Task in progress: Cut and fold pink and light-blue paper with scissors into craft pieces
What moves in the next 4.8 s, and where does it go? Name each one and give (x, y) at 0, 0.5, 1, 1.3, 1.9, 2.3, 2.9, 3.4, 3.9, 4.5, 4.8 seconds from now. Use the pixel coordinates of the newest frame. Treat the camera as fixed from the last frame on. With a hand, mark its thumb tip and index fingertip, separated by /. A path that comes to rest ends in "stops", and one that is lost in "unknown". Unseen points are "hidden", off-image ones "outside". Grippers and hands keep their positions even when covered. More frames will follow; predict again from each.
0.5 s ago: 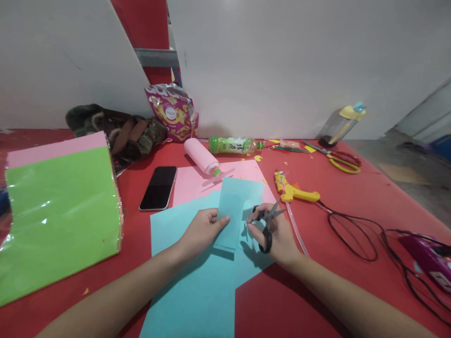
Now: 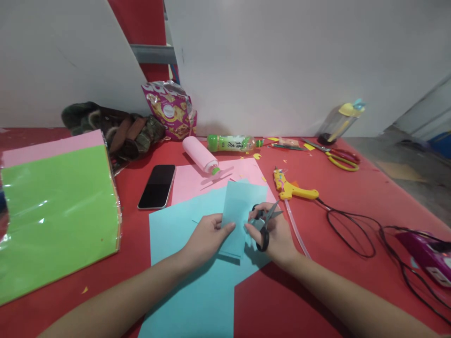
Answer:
black-handled scissors: (264, 223) (263, 222) (261, 219) (263, 218) (261, 216) (247, 230) (245, 233) stops
small light-blue paper piece: (236, 220) (239, 218) (238, 221) (238, 222) (227, 203) (211, 179) (213, 185) (213, 185) (210, 185) stops
left hand: (239, 222)/(235, 233) (240, 225)/(237, 222) (235, 226)/(238, 226) (235, 227)/(238, 225) (221, 207)/(226, 198) (215, 197)/(211, 176) (218, 203)/(216, 182) stops
right hand: (246, 224)/(255, 212) (249, 223)/(255, 211) (248, 223)/(254, 212) (248, 221)/(255, 209) (247, 221)/(250, 206) (238, 239)/(237, 224) (237, 241)/(234, 238) stops

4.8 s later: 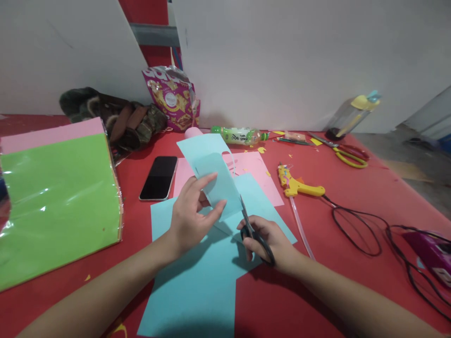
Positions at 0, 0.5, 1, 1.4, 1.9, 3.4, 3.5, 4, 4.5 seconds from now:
small light-blue paper piece: (213, 177) (214, 176) (215, 176) (215, 176) (216, 179) (226, 190) stops
left hand: (222, 198)/(217, 175) (221, 196)/(219, 174) (220, 196)/(217, 175) (220, 196)/(217, 174) (221, 197)/(218, 175) (229, 210)/(228, 187) stops
right hand: (241, 239)/(238, 232) (240, 239)/(239, 233) (238, 239)/(239, 233) (239, 240)/(239, 234) (246, 237)/(238, 231) (248, 237)/(242, 233) (248, 237)/(242, 233) (247, 236)/(246, 236) (251, 236)/(241, 232)

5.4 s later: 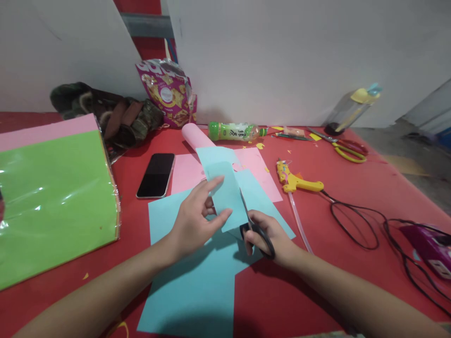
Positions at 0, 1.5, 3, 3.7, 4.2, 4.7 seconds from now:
small light-blue paper piece: (223, 187) (231, 192) stops
left hand: (227, 209)/(224, 179) (233, 216)/(227, 182) stops
right hand: (245, 234)/(246, 233) (253, 234)/(244, 221) (247, 237)/(253, 225) stops

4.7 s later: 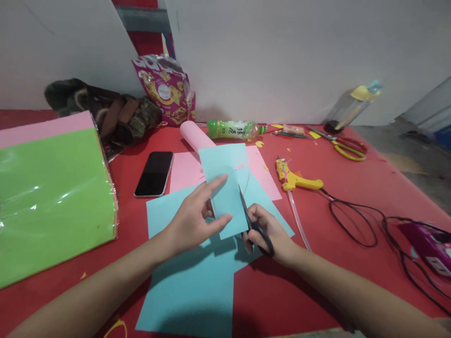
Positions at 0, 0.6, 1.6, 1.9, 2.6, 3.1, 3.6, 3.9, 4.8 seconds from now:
black-handled scissors: (250, 223) (253, 220) (254, 220) (253, 220) (253, 222) (253, 222) (254, 216) stops
small light-blue paper piece: (227, 190) (233, 199) (235, 200) (234, 199) (234, 199) (233, 199) (237, 203) (240, 207) (239, 208)
left hand: (228, 214)/(226, 176) (233, 222)/(236, 185) (235, 224)/(238, 187) (236, 223)/(239, 186) (235, 223)/(237, 186) (235, 223)/(236, 186) (236, 227)/(238, 189) (238, 231)/(242, 193) (237, 233)/(244, 194)
right hand: (249, 233)/(253, 225) (253, 230)/(254, 222) (252, 229)/(255, 223) (252, 230)/(255, 222) (249, 231)/(256, 223) (245, 233)/(257, 223) (256, 227)/(256, 220) (258, 221)/(259, 218) (253, 223)/(259, 218)

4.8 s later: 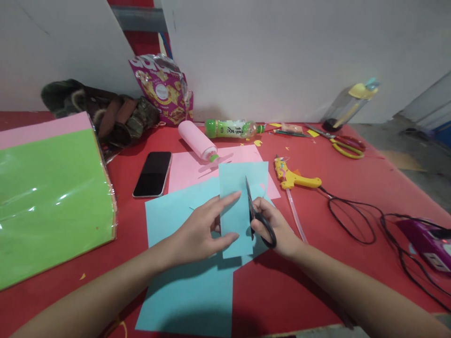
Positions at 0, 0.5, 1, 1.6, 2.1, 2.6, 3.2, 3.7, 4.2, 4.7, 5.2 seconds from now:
black-handled scissors: (252, 213) (252, 213) (254, 213) (253, 213) (252, 212) (252, 213) (252, 214) (248, 218) (247, 220) (241, 220) (242, 225)
small light-blue paper piece: (237, 207) (235, 209) (236, 212) (233, 210) (233, 213) (229, 214) (225, 214) (214, 221) (209, 225) (201, 231) (196, 229)
left hand: (235, 232)/(242, 193) (232, 232)/(242, 192) (233, 235)/(243, 195) (229, 234)/(240, 195) (229, 236)/(242, 196) (224, 236)/(240, 198) (219, 235)/(238, 199) (206, 238)/(231, 202) (201, 241)/(228, 204) (197, 242)/(223, 205) (191, 239)/(220, 204)
right hand: (251, 221)/(257, 217) (253, 224)/(257, 217) (257, 225)/(258, 217) (257, 225)/(256, 219) (257, 223)/(255, 217) (254, 225)/(256, 218) (255, 228)/(257, 219) (254, 233)/(254, 226) (254, 236)/(253, 232) (257, 223)/(250, 240) (255, 213)/(250, 237)

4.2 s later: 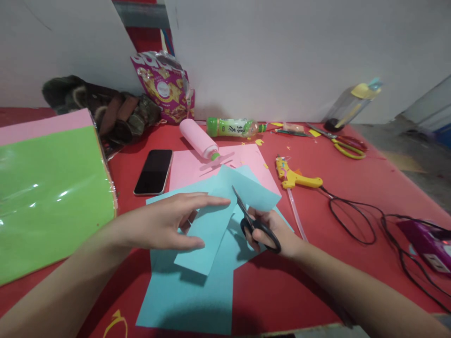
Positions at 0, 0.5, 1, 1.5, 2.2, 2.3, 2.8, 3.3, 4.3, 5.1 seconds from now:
black-handled scissors: (249, 219) (243, 219) (243, 223) (243, 225) (245, 228) (245, 228) (243, 230) (243, 229) (243, 233) (243, 234)
small light-blue paper piece: (210, 223) (202, 229) (197, 227) (198, 225) (204, 245) (203, 246) (199, 252) (198, 251) (191, 255) (189, 256)
left hand: (202, 239)/(229, 203) (198, 240)/(224, 203) (193, 237)/(221, 203) (194, 233)/(220, 201) (199, 260)/(232, 216) (198, 264)/(232, 217) (195, 267)/(231, 221) (193, 266)/(229, 220) (183, 278)/(224, 223) (180, 283)/(225, 226)
right hand: (256, 235)/(254, 230) (259, 221)/(251, 238) (256, 212)/(251, 236) (254, 217)/(245, 241) (258, 233)/(247, 237) (257, 234)/(246, 238) (259, 240)/(247, 238) (258, 238)/(248, 238) (257, 245)/(250, 243) (257, 249)/(251, 243)

